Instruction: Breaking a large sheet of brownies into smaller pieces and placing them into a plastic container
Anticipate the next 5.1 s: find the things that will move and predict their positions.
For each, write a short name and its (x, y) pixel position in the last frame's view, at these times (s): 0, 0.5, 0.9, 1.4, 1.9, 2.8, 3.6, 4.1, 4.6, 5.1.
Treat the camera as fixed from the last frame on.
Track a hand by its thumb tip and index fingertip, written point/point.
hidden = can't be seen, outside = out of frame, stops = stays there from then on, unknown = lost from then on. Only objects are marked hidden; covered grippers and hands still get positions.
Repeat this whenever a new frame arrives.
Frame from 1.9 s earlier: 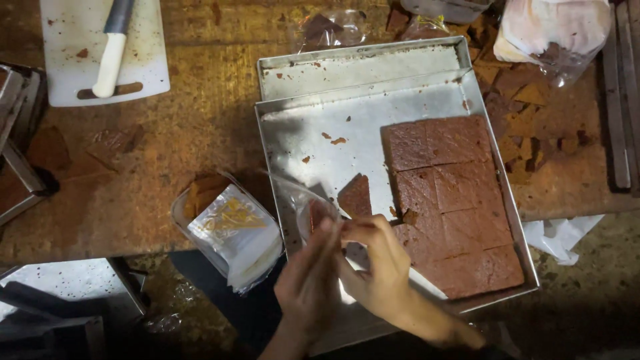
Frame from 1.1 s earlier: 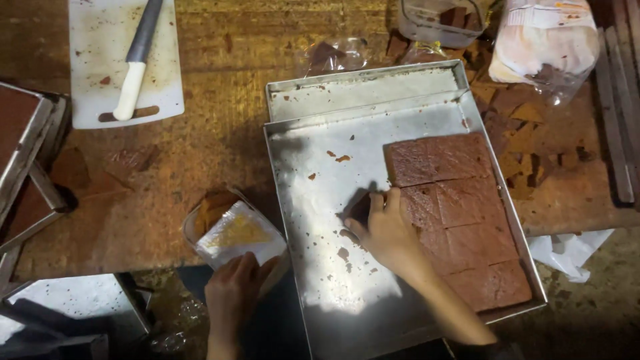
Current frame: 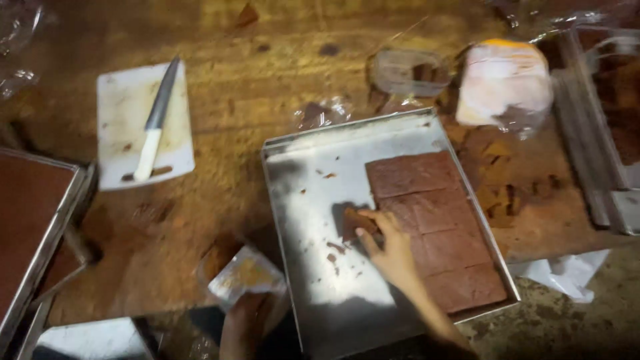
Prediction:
metal baking tray with brownie sheet: (382, 230) (380, 233) (380, 233) (380, 233) (380, 233) (379, 225) (369, 216) (369, 219) stops
triangular brownie piece: (358, 222) (351, 228) (360, 231) (322, 279) (283, 294) hidden hidden hidden hidden hidden
triangular brownie piece: hidden hidden hidden (380, 257) (380, 257) (380, 257) (380, 257) (380, 257) (344, 228) (349, 250)
triangular brownie piece: hidden hidden hidden hidden hidden hidden (449, 284) (406, 289) (394, 251) (385, 255)
left hand: (269, 304)/(267, 303) (281, 305)/(275, 294) (264, 300)/(265, 303) (263, 303)/(269, 285) (269, 301)/(272, 270) (373, 336)/(362, 298) (380, 345)/(363, 297) (383, 344)/(358, 294) (356, 269)/(382, 248) (351, 268)/(345, 248)
right hand: (358, 232)/(359, 215) (355, 242)/(357, 224) (361, 243)/(369, 227) (332, 294)/(324, 270) (302, 320)/(295, 301) (455, 280)/(492, 261) (423, 281)/(466, 275) (394, 318)/(401, 276) (388, 282)/(411, 249) (378, 276)/(393, 244)

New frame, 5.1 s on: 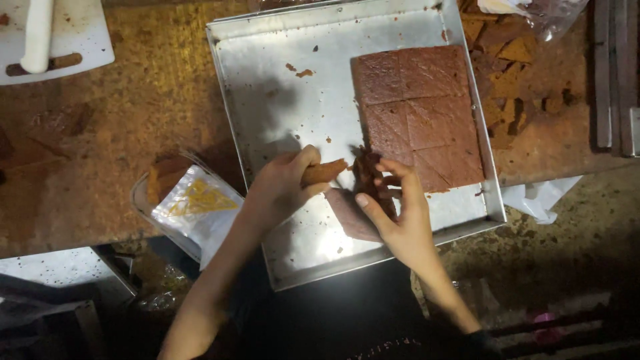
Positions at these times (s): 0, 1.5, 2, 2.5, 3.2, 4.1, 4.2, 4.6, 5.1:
triangular brownie piece: (323, 172) (308, 171) (301, 190) (296, 197) (286, 177) (299, 174) (311, 169) (311, 164) (313, 171)
triangular brownie piece: hidden (416, 163) (381, 157) (302, 117) stops
triangular brownie piece: hidden hidden hidden (379, 164) (373, 149) (325, 138) stops
left hand: (326, 193)/(318, 170) (309, 183)/(300, 158) (308, 193)/(296, 169) (293, 204)/(267, 192) (276, 185)/(267, 167) (294, 199)/(272, 168) (265, 219)/(244, 200) (237, 241)/(231, 223) (223, 233)/(218, 234)
right hand: (357, 201)/(378, 164) (407, 170)/(423, 171) (380, 167)/(397, 129) (378, 173)/(377, 145) (388, 156)/(369, 131) (319, 168)/(314, 147) (327, 163)/(319, 150) (331, 167)/(326, 160) (338, 181)/(334, 163)

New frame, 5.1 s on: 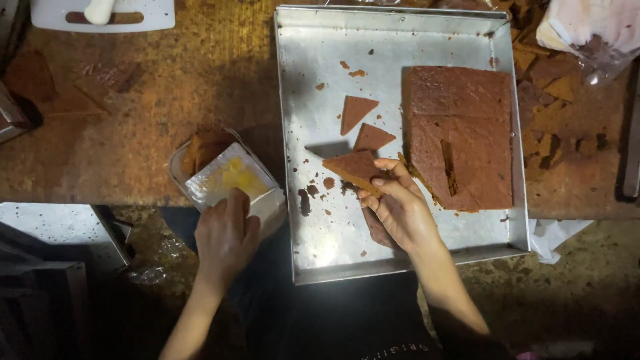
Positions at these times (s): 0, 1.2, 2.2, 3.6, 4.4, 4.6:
triangular brownie piece: (381, 231) (381, 231) (391, 208) (404, 219) stops
thin brownie crust scrap: hidden hidden hidden hidden (563, 134) (501, 159)
left hand: (253, 215)/(247, 214) (212, 211)/(217, 210) (361, 215)/(369, 212) (352, 234)/(336, 212) (346, 212)/(336, 196) (388, 232)/(381, 202)
right hand: (378, 183)/(376, 165) (426, 118)/(485, 68) (410, 207)/(404, 183) (506, 188)/(502, 181) (586, 122)/(601, 119) (520, 166)/(523, 161)

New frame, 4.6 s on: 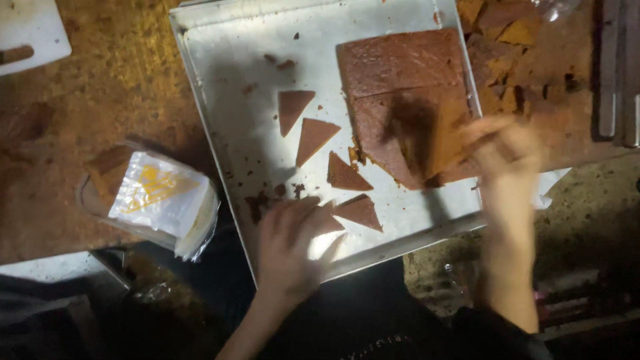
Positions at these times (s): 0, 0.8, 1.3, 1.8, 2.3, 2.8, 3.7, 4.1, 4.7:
triangular brownie piece: (325, 221) hidden hidden (329, 224) (321, 224) (321, 224) (318, 224) (300, 228) (301, 228)
thin brownie crust scrap: (447, 135) (356, 208) (365, 211) (360, 211) stops
thin brownie crust scrap: hidden hidden hidden hidden hidden hidden (466, 97) (319, 218) (302, 225)
left hand: (341, 235)/(325, 208) (334, 228)/(331, 212) (353, 224)/(352, 215) (324, 226)/(309, 213) (323, 244)/(307, 215) (317, 239)/(303, 215) (314, 232)/(307, 208) (309, 223)/(300, 216) (238, 233)/(233, 227)
right hand: (467, 140)/(468, 135) (369, 211)/(374, 200) (460, 138)/(456, 139) (486, 85)/(503, 71) (496, 84)/(496, 45) (559, 55)/(606, 26) (482, 97)/(490, 95) (335, 233)/(323, 199) (311, 232)/(314, 218)

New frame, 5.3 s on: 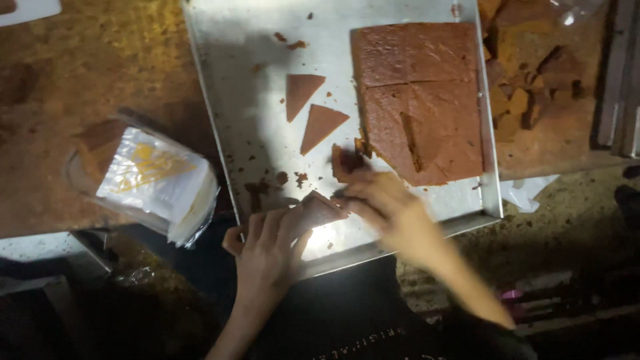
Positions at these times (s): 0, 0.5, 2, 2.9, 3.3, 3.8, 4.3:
triangular brownie piece: (301, 92) (301, 92) (301, 92) (301, 92) (299, 97) (268, 74) (191, 207)
thin brownie crust scrap: hidden hidden hidden (438, 32) (301, 90) (267, 70) (189, 205)
left hand: (310, 237)/(302, 211) (307, 234)/(298, 208) (210, 260)/(172, 258) (207, 206)/(200, 183) (202, 200)/(175, 220) (184, 204)/(194, 199) (186, 206)/(175, 175)
right hand: (362, 203)/(359, 185) (515, 39)/(521, 39) (512, 43)/(503, 31) (436, 47)/(435, 40) (311, 104)/(304, 71) (275, 89)/(272, 53) (199, 227)/(206, 220)

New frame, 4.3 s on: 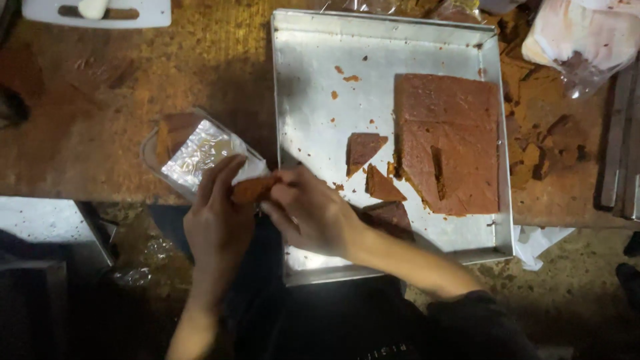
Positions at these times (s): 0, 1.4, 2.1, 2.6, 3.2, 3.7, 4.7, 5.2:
triangular brownie piece: (363, 151) (364, 162) (265, 186) (301, 154) hidden hidden hidden hidden
triangular brownie piece: (343, 224) (343, 224) hidden hidden (335, 223) (336, 175) hidden hidden
thin brownie crust scrap: (343, 222) (343, 222) hidden hidden (335, 221) (336, 173) hidden hidden
thin brownie crust scrap: (364, 149) (366, 160) (267, 186) (301, 154) hidden hidden hidden hidden
clear plastic wrapper: hidden (214, 164) (211, 161) (297, 157) hidden hidden hidden hidden
left hand: (245, 191)/(246, 162) (233, 191)/(231, 191) (245, 191)/(245, 161) (323, 216)/(332, 196) (252, 196)/(249, 196) (230, 190)/(235, 189) (283, 192)/(277, 180) (234, 181)/(228, 193)
right hand: (265, 203)/(273, 199) (367, 177)/(369, 150) (281, 209)/(285, 186) (311, 179)/(319, 164) (347, 237)/(337, 192) (347, 196)/(340, 159) unknown

